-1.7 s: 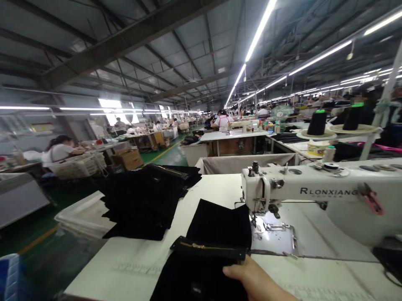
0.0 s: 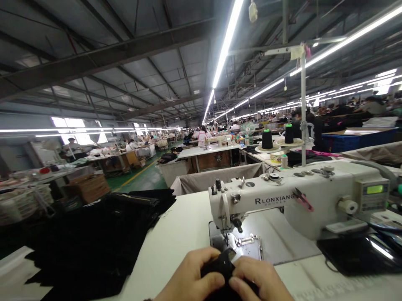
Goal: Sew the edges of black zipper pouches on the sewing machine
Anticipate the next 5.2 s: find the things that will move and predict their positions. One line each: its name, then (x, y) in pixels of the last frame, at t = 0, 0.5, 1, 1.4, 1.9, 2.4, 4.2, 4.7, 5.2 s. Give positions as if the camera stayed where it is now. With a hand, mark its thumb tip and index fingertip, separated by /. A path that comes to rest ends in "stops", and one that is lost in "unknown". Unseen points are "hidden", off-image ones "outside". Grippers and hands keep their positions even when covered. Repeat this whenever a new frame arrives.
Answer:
black zipper pouch: (221, 276) outside outside outside outside outside (212, 281) (212, 278) (209, 277)
left hand: (221, 280)/(223, 272) (223, 267)/(224, 265) (217, 253)/(217, 261) (212, 249)/(208, 262) (212, 245)/(208, 256) (202, 249)/(198, 260) unknown
right hand: (233, 283)/(235, 292) (232, 279)/(240, 291) (227, 268)/(235, 278) (225, 274)/(234, 288) (222, 269)/(231, 272) (230, 288)/(206, 284) (238, 264)/(231, 260) (238, 268)/(228, 260) (238, 266)/(227, 259)

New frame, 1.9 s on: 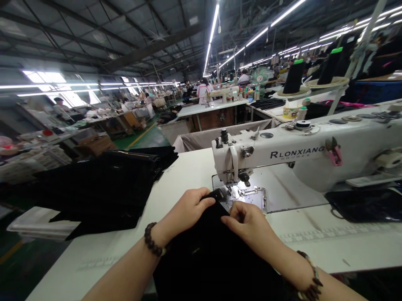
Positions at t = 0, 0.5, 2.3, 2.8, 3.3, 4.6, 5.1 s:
black zipper pouch: (210, 258) (199, 250) (214, 222) (213, 220) (211, 219) (212, 210) (202, 209)
left hand: (214, 198)/(210, 207) (204, 201)/(200, 209) unknown
right hand: (225, 218)/(234, 221) (234, 235)/(208, 232) (239, 210)/(233, 206) (239, 213)/(229, 207) (239, 212)/(228, 206) (242, 204)/(235, 201) (247, 201)/(250, 199)

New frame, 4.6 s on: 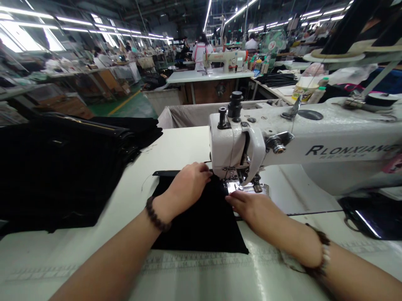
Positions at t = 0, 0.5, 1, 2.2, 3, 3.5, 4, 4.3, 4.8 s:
black zipper pouch: (200, 213) (187, 215) (187, 215) (187, 210) (189, 210) (187, 208) (190, 207) stops
right hand: (239, 205)/(230, 200) (246, 202)/(250, 199) (251, 234)/(243, 236) (229, 271)/(229, 236) (248, 270)/(237, 243) (241, 234)/(227, 214) (245, 237)/(230, 221) (244, 238)/(231, 223) (244, 236)/(232, 225)

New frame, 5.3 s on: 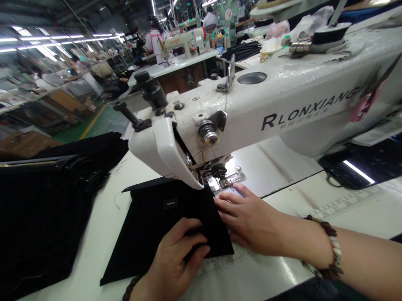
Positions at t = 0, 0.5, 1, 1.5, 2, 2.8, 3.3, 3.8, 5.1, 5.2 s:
black zipper pouch: (167, 226) (165, 227) (165, 229) (164, 231) (161, 230) (163, 225) (158, 201) (154, 181) (149, 182) (149, 183)
left hand: (202, 244)/(206, 243) (205, 245)/(213, 224) (219, 260)/(229, 250) (221, 261)/(229, 252) (218, 259)/(229, 254) (218, 261)/(226, 257) (202, 222)/(212, 218) (197, 192)/(204, 191) (195, 187)/(202, 187) (194, 183)/(199, 180)
right hand: (224, 237)/(215, 216) (247, 267)/(233, 253) (253, 281)/(244, 273) (253, 282)/(241, 271) (236, 258)/(229, 253) (246, 269)/(231, 259) (221, 228)/(217, 218) (214, 214)/(214, 205) (227, 162)/(237, 176) (227, 164)/(235, 178)

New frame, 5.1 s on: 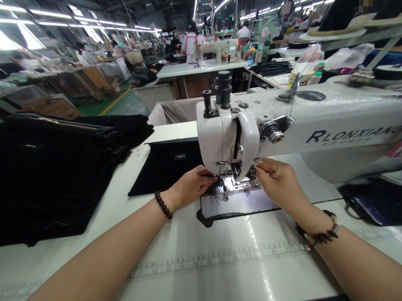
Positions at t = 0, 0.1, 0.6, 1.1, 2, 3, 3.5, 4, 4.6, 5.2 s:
black zipper pouch: (172, 167) (171, 168) (177, 252) (201, 271) (204, 296) (203, 300) outside (195, 270) (189, 212) (188, 181)
left hand: (212, 183)/(217, 184) (211, 179)/(215, 177) (203, 225)/(209, 202) (230, 220)/(225, 199) outside outside outside outside (225, 268)/(230, 267) (216, 215)/(221, 215)
right hand: (254, 165)/(260, 181) (253, 168)/(257, 182) (241, 188)/(239, 190) (242, 189)/(237, 190) outside outside unknown

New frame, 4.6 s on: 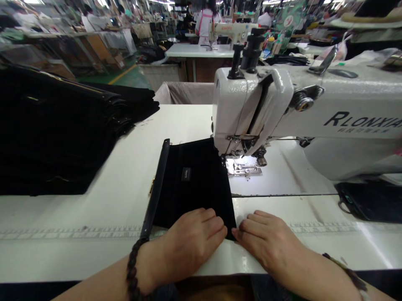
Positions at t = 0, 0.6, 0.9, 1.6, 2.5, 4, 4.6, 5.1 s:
black zipper pouch: (190, 186) (191, 158) (191, 148) (190, 138) (177, 213) (180, 217) (180, 222) (184, 218)
left hand: (221, 237)/(224, 237) (216, 192)/(220, 193) (213, 178)/(218, 179) (213, 163)/(214, 167) (219, 255)/(217, 258) (234, 278)/(238, 235) (216, 266)/(232, 240) (204, 262)/(227, 250)
right hand: (240, 238)/(237, 244) (232, 194)/(231, 199) (233, 186)/(225, 180) (234, 181)/(226, 180) (231, 185)/(227, 182) (246, 200)/(231, 190) (256, 267)/(237, 248) (247, 248)/(236, 222)

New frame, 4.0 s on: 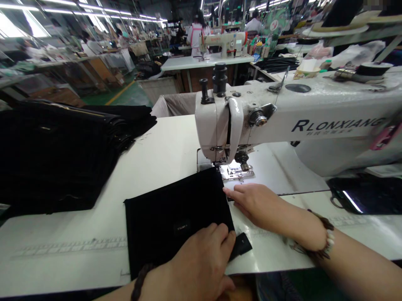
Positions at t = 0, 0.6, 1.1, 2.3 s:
black zipper pouch: (179, 224) (178, 228) (180, 225) (178, 207)
left hand: (231, 278)/(234, 238) (213, 268)/(229, 243) (199, 263)/(219, 251) (184, 209)/(185, 192)
right hand: (240, 203)/(225, 195) (250, 267)/(231, 249) (240, 249)/(228, 224) (223, 180)/(216, 173)

